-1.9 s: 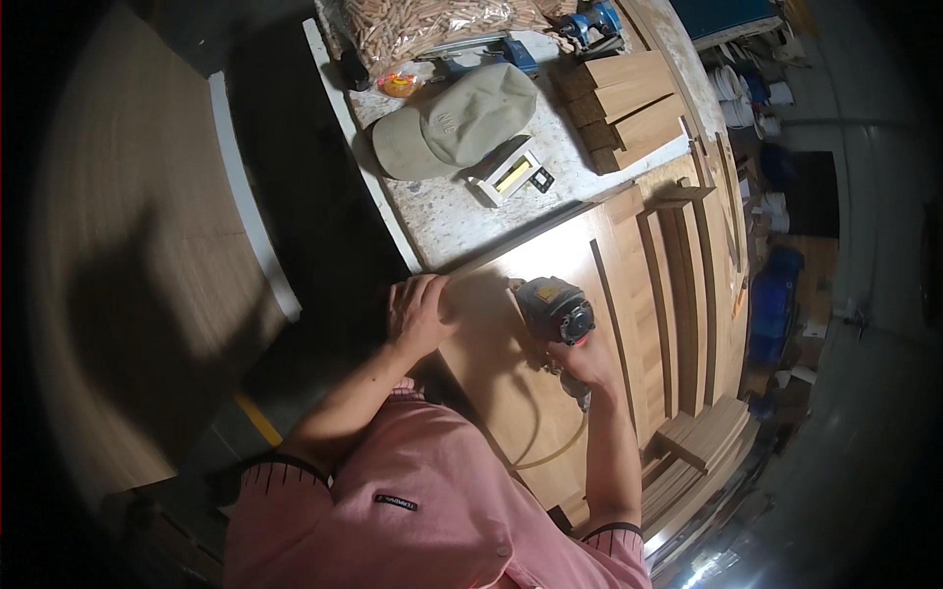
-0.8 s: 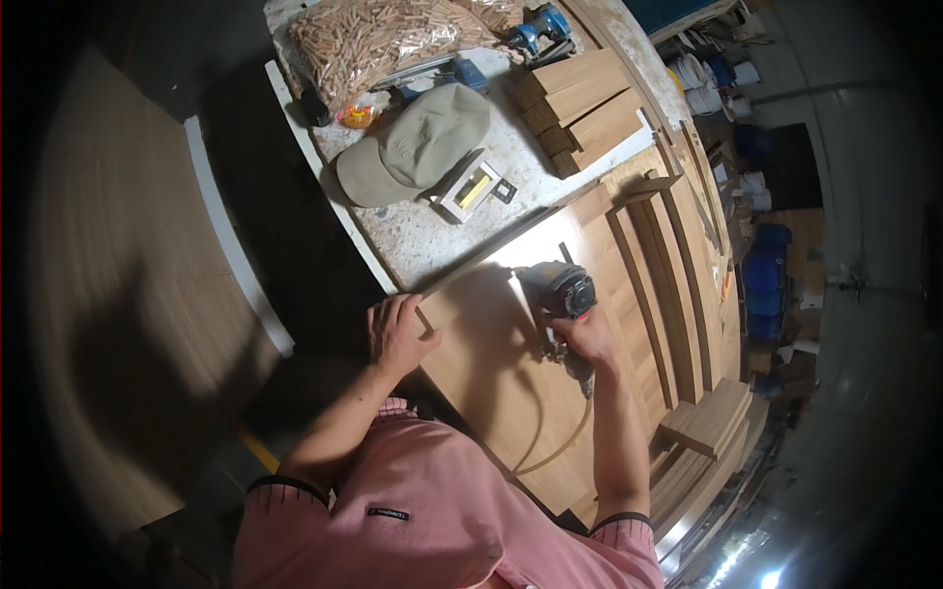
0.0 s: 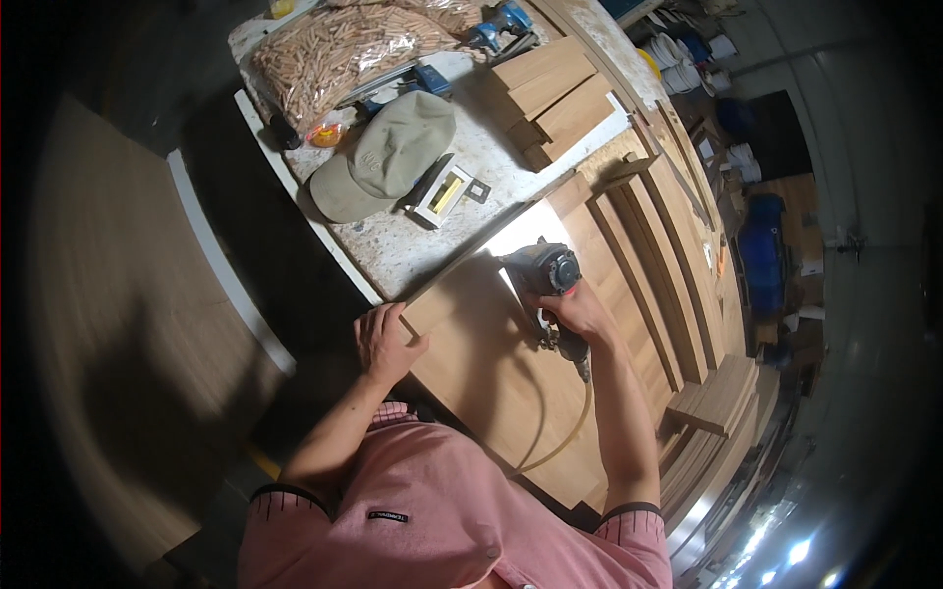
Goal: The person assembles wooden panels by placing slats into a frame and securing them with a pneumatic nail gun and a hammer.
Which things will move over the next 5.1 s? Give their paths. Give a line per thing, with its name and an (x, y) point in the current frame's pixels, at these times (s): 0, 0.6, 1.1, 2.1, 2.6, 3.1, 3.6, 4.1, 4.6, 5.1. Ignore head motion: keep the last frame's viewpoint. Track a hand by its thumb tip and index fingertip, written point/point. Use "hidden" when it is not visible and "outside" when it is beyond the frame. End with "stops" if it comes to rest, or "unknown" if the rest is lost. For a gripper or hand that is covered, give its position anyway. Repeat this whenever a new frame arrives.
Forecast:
grey pneumatic nail gun: (545, 280) (543, 381) (538, 379) (625, 463) (638, 465) stops
large wooden panel with frame: (501, 361) (501, 361) (501, 361) (517, 364) (505, 363) (506, 363) (529, 385) (536, 374) stops
short wooden slat: hidden hidden hidden hidden hidden hidden (741, 397) (735, 401) (606, 469) (608, 459)
left hand: (424, 334)/(402, 303) (437, 318)/(423, 288) (427, 319)/(418, 280) (399, 306)/(382, 278) (390, 313)/(363, 283) (382, 321)/(357, 296) (543, 382)/(556, 353) (542, 374)/(556, 348) (575, 434)/(597, 421) (603, 446)/(618, 443)
right hand: (536, 305)/(535, 268) (507, 389)/(535, 355) (496, 394)/(529, 357) (614, 456)/(638, 443) (615, 445)/(630, 440) (607, 443)/(611, 442) (658, 435)/(672, 434) (711, 417)/(720, 420) (560, 498)/(576, 498) (566, 474)/(584, 474)

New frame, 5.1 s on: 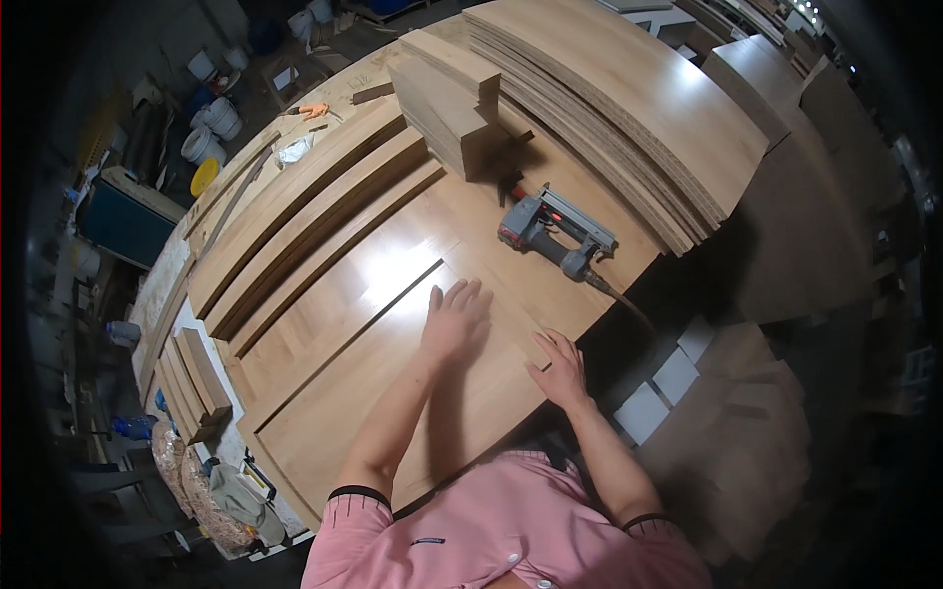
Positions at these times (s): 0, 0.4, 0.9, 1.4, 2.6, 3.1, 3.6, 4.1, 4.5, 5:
grey pneumatic nail gun: (554, 233) (554, 233) (554, 233) (554, 233) (475, 223) (473, 222) (503, 215) (520, 260) stops
short wooden slat: (504, 317) (489, 312) (490, 306) (494, 296) (494, 294) (488, 288) (482, 286) (506, 315) stops
left hand: (484, 322)/(487, 294) (428, 274)/(448, 253) (434, 270)/(454, 253) (498, 307)/(478, 283) (511, 285)/(477, 275) (510, 284)/(480, 277) (515, 296)/(478, 279) (553, 335)/(521, 326) stops
right hand: (531, 365)/(539, 334) (526, 375)/(529, 348) (526, 372)/(528, 345) (539, 367)/(540, 337) (491, 226)/(454, 228) (491, 226)/(450, 227) (524, 230)/(475, 222) (534, 270)/(509, 270) (528, 271)/(499, 270) (530, 277)/(480, 277)

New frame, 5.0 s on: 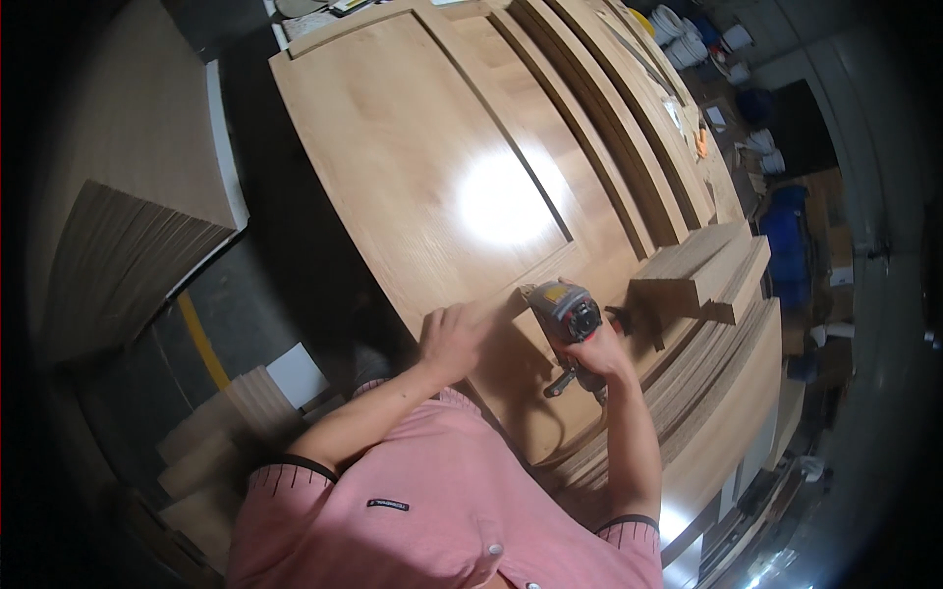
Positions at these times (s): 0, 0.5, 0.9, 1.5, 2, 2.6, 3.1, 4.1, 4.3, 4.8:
grey pneumatic nail gun: (567, 320) (505, 362) (508, 370) (538, 352) (506, 368) (551, 336) (554, 325) (587, 344) stops
short wooden slat: (508, 297) (506, 305) (506, 303) (506, 298) (506, 297) (510, 298) (510, 298) (519, 290) (527, 294) (523, 296)
left hand: (474, 346)/(493, 313) (467, 357)/(461, 314) (471, 357)/(461, 317) (464, 355)/(457, 316) (465, 354)/(457, 315) (463, 354)/(458, 315) (460, 352)/(455, 315) (418, 225)/(432, 198) (437, 181)/(456, 157) (429, 190)/(448, 165)
right hand: (556, 332)/(561, 280) (499, 396)/(498, 328) (498, 401)/(506, 339) (523, 370)/(534, 323) (496, 394)/(505, 333) (538, 353)/(555, 304) (547, 346)/(553, 298) (477, 294)/(522, 303) (489, 301)/(531, 301) (557, 296)/(589, 297)

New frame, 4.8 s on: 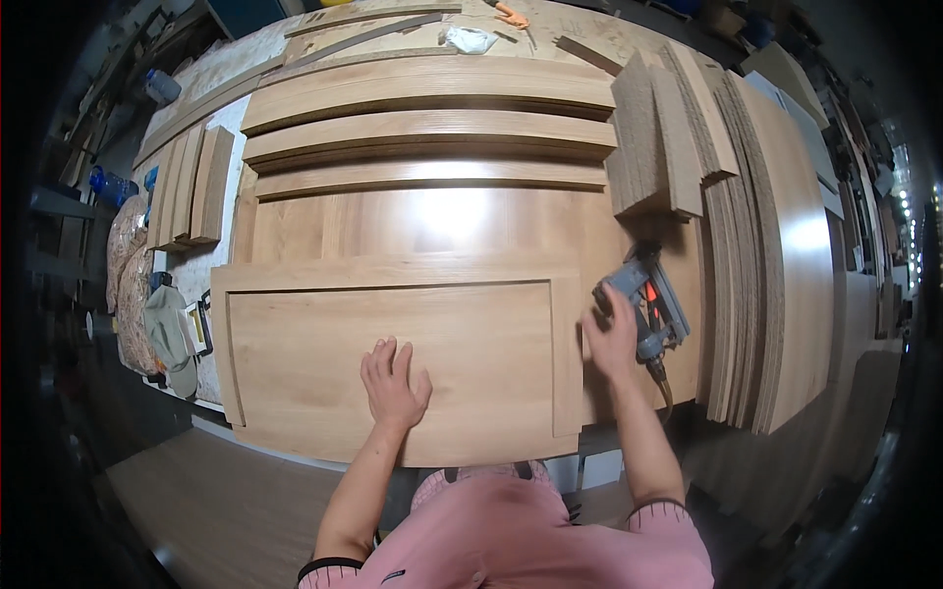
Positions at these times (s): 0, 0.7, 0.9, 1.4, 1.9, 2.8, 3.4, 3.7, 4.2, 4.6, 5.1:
grey pneumatic nail gun: (642, 305) (642, 305) (642, 305) (642, 305) (642, 305) (642, 305) (642, 305) (642, 305) (643, 301) (657, 323) (587, 472)
long wooden slat: (430, 174) (411, 173) (396, 180) (351, 435) (384, 438) (407, 410) (400, 424) (420, 439) stops
left hand: (423, 374)/(407, 347) (434, 369)/(418, 340) (437, 366)/(420, 337) (335, 430)/(345, 426) (316, 438)/(327, 442) (248, 413)/(231, 396) (452, 455)/(454, 427) (507, 445)/(527, 429) (498, 448)/(513, 421) (512, 448)/(519, 421) (520, 449)/(529, 421)
right hand: (586, 316)/(606, 285) (513, 190)/(512, 157) (510, 204)/(508, 165) (513, 456)/(510, 427) (502, 445)/(516, 428) (570, 418)/(587, 409) (562, 419)/(579, 412) (552, 437)/(567, 428) (616, 302)/(634, 272) (641, 337)/(680, 291) (566, 491)/(581, 469)

